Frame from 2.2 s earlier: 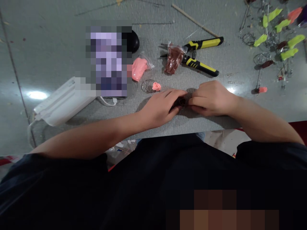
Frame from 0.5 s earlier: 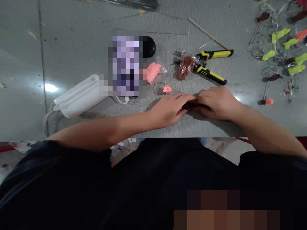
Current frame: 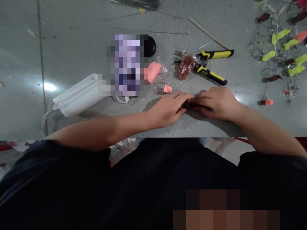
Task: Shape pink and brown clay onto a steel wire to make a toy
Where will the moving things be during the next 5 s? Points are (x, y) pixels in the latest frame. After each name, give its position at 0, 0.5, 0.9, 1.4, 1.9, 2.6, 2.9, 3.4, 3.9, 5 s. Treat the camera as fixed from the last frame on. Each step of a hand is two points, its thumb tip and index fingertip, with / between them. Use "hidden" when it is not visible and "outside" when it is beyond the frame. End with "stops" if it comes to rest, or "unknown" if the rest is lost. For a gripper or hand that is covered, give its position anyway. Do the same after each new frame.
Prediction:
wire toy with pink and brown clay: (172, 93) (171, 93) (172, 93) (173, 93) (173, 92) (173, 92) (173, 93) (171, 95) (170, 95) (181, 82)
left hand: (184, 108)/(193, 99) (184, 108)/(193, 101) (184, 108)/(193, 101) (184, 108)/(193, 101) (184, 108)/(193, 100) (182, 108)/(192, 100) (178, 105)/(189, 97) (177, 103)/(184, 104) (179, 102)/(182, 107) (193, 102)/(195, 96)
right hand: (195, 107)/(190, 103) (196, 107)/(189, 104) (197, 108)/(189, 104) (196, 109)/(194, 108) (196, 111)/(194, 109) (194, 111)/(193, 107) (196, 111)/(195, 108) (195, 112)/(195, 111) (193, 111)/(193, 112) (198, 98)/(204, 104)

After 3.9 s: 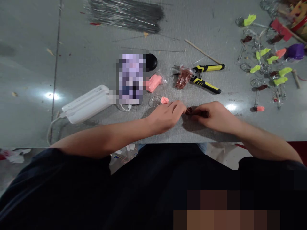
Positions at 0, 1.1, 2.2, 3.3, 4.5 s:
wire toy with pink and brown clay: (170, 103) (180, 92) (166, 124) (167, 120) (233, 36)
left hand: (178, 109)/(181, 114) (191, 109)/(192, 104) (189, 126)/(197, 124) (190, 120)/(193, 119) (188, 119)/(191, 117)
right hand: (191, 118)/(191, 118) (195, 105)/(201, 111) (194, 124)/(195, 128) (190, 121)/(195, 125) (234, 52)/(228, 59)

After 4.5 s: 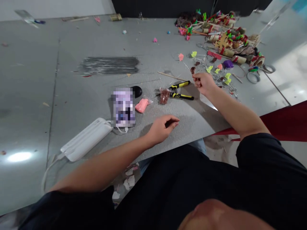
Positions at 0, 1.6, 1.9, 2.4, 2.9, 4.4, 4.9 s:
left hand: (177, 123)/(179, 122) (183, 144)/(182, 144) (184, 147)/(181, 147) (184, 147)/(181, 147) (185, 147)/(182, 146) stops
right hand: (192, 72)/(190, 77) (142, 124)/(135, 112) (137, 139)/(127, 127) (148, 133)/(143, 122) (128, 75)/(127, 67) unknown

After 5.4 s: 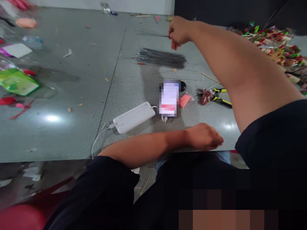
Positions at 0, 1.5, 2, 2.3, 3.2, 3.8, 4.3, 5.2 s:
small bunch of thin steel wires: (156, 34) (212, 84) (208, 82) (222, 78) (218, 80) (218, 82) (220, 87) (227, 90)
left hand: (218, 144)/(216, 144) (213, 98)/(207, 101) (219, 95)/(208, 98) (218, 98)/(209, 94) (212, 99)/(212, 101) (211, 105)/(209, 109) (216, 108)/(212, 111) (218, 112)/(213, 109)
right hand: (164, 34)/(166, 41) (219, 107)/(210, 108) (225, 101)/(216, 104) (218, 82)/(219, 87) (224, 93)/(211, 89) (212, 103)/(211, 105) (216, 101)/(209, 104) (243, 87)/(251, 54)

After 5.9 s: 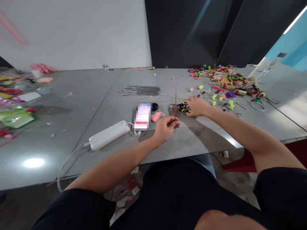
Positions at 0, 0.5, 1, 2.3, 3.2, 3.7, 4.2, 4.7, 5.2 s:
small bunch of thin steel wires: (176, 103) (174, 103) (180, 102) (183, 122) (180, 134) (179, 125) (182, 111) (180, 112) (178, 111)
yellow and black pliers: (185, 107) (197, 115) (192, 120) (194, 130) (194, 134) (199, 114) (187, 128) stops
left hand: (179, 121)/(178, 121) (177, 120)/(178, 120) (179, 123)/(180, 124) (184, 130)/(181, 132) (182, 135)/(183, 136) (184, 129)/(181, 129) (179, 128)/(181, 128) (176, 121)/(177, 120) (171, 117)/(171, 117)
right hand: (187, 113)/(185, 101) (203, 121)/(195, 112) (197, 124)/(192, 119) (193, 140)/(196, 140) (189, 144)/(196, 141) (193, 123)/(196, 120) (181, 135)/(183, 124) (206, 111)/(205, 110) unknown

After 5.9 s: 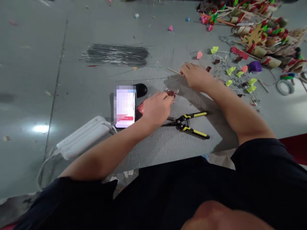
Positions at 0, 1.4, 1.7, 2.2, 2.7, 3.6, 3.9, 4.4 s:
single thin steel wire: (173, 59) hidden hidden (169, 69) (171, 70) (194, 76) (221, 65) (205, 85)
left hand: (171, 101)/(173, 104) (168, 102)/(168, 100) (173, 103)/(169, 102) (106, 104)/(112, 103) (103, 109)/(112, 106) (161, 119)/(166, 116) (168, 110)/(173, 107) (163, 109)/(169, 106)
right hand: (184, 76)/(179, 76) (171, 57)/(170, 60) (172, 59)/(170, 63) (171, 57)/(172, 62) (174, 61)/(174, 61) (189, 74)/(192, 84) (219, 54)/(202, 79) (197, 91)/(191, 81)

